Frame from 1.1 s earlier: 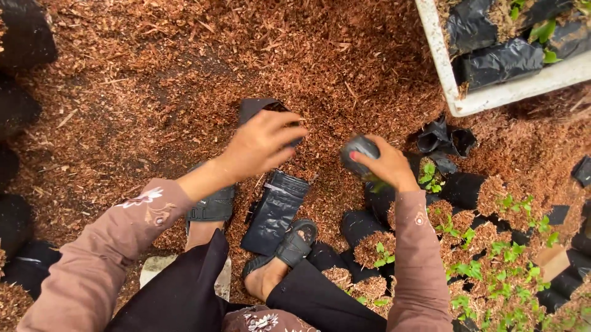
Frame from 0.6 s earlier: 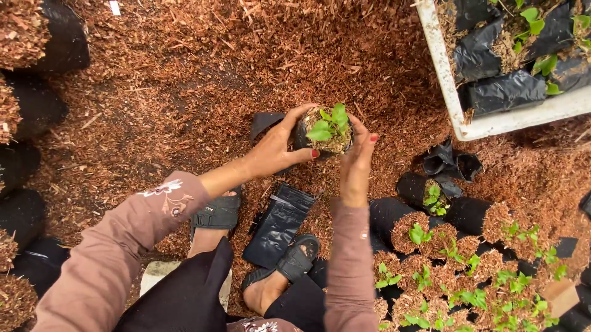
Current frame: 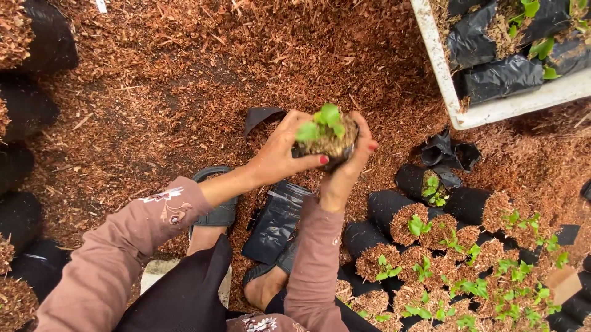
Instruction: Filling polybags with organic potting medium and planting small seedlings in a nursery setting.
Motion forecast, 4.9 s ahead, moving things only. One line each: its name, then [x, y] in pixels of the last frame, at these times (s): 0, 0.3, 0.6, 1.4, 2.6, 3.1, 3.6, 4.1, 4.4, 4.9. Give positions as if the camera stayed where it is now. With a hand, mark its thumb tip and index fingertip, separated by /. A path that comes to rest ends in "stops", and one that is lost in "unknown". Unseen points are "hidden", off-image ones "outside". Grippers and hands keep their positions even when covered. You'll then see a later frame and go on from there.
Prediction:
green seedling with root ball: [326, 136] [329, 139] [311, 130] [300, 141] [289, 128] [291, 113] [296, 100] [303, 95] [363, 112] [358, 124]
small black polybag: [328, 152] [338, 158] [325, 148] [315, 151] [320, 144] [419, 169] [455, 157] stops
left hand: [326, 161]/[320, 116] [319, 149]/[325, 125] [307, 119]/[324, 112] [295, 128]/[314, 128] [278, 108]/[300, 110] [268, 94]/[269, 101] [271, 81]/[268, 89] [281, 69]/[299, 69] [358, 132]/[360, 82] [348, 132]/[360, 101]
right hand: [372, 140]/[349, 117] [373, 156]/[358, 143] [356, 143]/[348, 129] [320, 144]/[330, 141] [344, 159]/[350, 144] [436, 177]/[440, 172] [406, 141]/[397, 135] [362, 117]/[348, 95] [366, 126]/[353, 106] [365, 132]/[355, 116]

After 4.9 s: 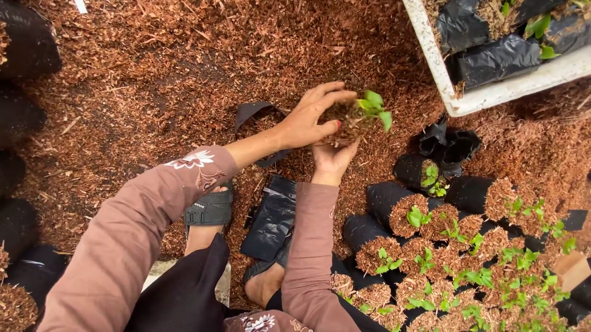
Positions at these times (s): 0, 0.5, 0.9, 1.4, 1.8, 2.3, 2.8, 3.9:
green seedling with root ball: [351, 120] [337, 124] [346, 127] [345, 126] [330, 71] [254, 99] [257, 120] [262, 137]
left hand: [340, 128]/[351, 97] [343, 136]/[363, 111] [342, 132]/[357, 109] [354, 144]/[354, 111] [338, 97]/[331, 57] [272, 117]/[276, 87] [270, 141]/[270, 112] [261, 152]/[267, 136]
right hand: [359, 128]/[349, 113] [355, 133]/[339, 122] [355, 134]/[338, 120] [357, 138]/[350, 117] [349, 114]/[352, 99] [257, 146]/[264, 148] [291, 140]/[292, 120] [274, 150]/[277, 135]

